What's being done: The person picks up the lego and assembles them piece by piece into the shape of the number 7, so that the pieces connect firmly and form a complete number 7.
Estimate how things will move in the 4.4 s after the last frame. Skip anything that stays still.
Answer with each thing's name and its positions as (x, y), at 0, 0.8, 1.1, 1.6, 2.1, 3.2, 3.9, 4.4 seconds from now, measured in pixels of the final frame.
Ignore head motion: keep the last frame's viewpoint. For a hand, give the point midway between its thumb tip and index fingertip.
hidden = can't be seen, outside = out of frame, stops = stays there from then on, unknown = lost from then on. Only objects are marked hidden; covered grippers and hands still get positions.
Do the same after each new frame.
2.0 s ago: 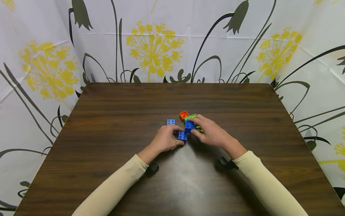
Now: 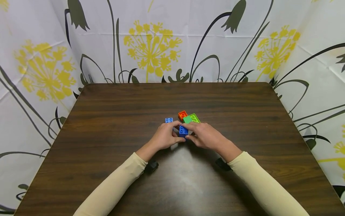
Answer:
green square brick: (188, 120) (188, 120) (188, 121) (189, 120) (195, 115) (185, 125) stops
right hand: (177, 132) (180, 119) (177, 120) (179, 121) (188, 114) (179, 126) stops

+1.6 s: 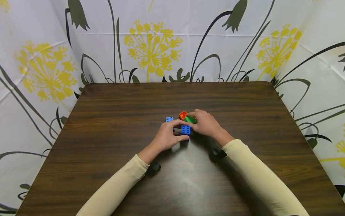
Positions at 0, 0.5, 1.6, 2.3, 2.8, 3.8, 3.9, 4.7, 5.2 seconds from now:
green square brick: (190, 120) (196, 115) (186, 125) (186, 126) (186, 126) (186, 125) (186, 125) (184, 128) (184, 128)
long lime green brick: (194, 119) (194, 119) (194, 119) (194, 119) (194, 119) (196, 118) (196, 119) (198, 109) (188, 111)
right hand: (180, 120) (189, 114) (179, 126) (179, 126) (179, 127) (191, 121) (192, 120) (192, 106) (182, 112)

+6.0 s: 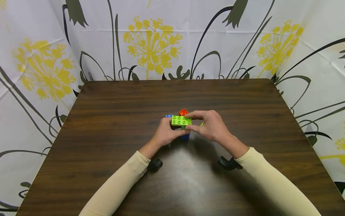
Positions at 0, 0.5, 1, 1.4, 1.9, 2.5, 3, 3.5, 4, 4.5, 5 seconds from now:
small lime green brick: (202, 124) (202, 124) (202, 124) (202, 124) (204, 128) (170, 154) (156, 145) (156, 126) (165, 119) stops
long light blue brick: (169, 116) (169, 116) (169, 116) (169, 116) (169, 116) (169, 116) (169, 116) (168, 120) (166, 139) (178, 150) (175, 111)
left hand: (181, 126) (181, 126) (181, 126) (181, 127) (173, 128) (169, 152) (153, 143) (153, 121) (159, 115) stops
right hand: (179, 123) (179, 123) (179, 123) (193, 121) (194, 132) (164, 153) (156, 145) (152, 141) (161, 148) (176, 153) (173, 117)

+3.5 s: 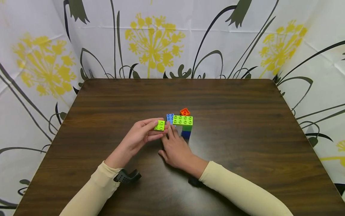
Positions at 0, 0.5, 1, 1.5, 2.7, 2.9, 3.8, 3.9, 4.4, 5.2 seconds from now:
small lime green brick: (160, 125) (168, 119) (170, 118) (169, 119) (171, 120) stops
long light blue brick: (170, 119) (168, 139) (181, 151) (179, 111) (176, 114) stops
orange square brick: (185, 112) (185, 112) (185, 112) (185, 112) (185, 112) (185, 112) (185, 112) (185, 112) (187, 113) (200, 111)
left hand: (155, 120) (161, 114) (163, 114) (163, 112) (166, 112) stops
right hand: (153, 140) (162, 148) (177, 153) (175, 117) (173, 113) (173, 114) (181, 105) (183, 108) (181, 116) (191, 111)

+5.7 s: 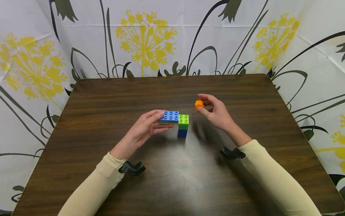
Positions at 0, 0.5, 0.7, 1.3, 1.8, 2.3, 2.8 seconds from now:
orange square brick: (199, 105) (192, 108) (187, 113) (184, 116) stops
right hand: (191, 103) (183, 106) (178, 113) (174, 117) stops

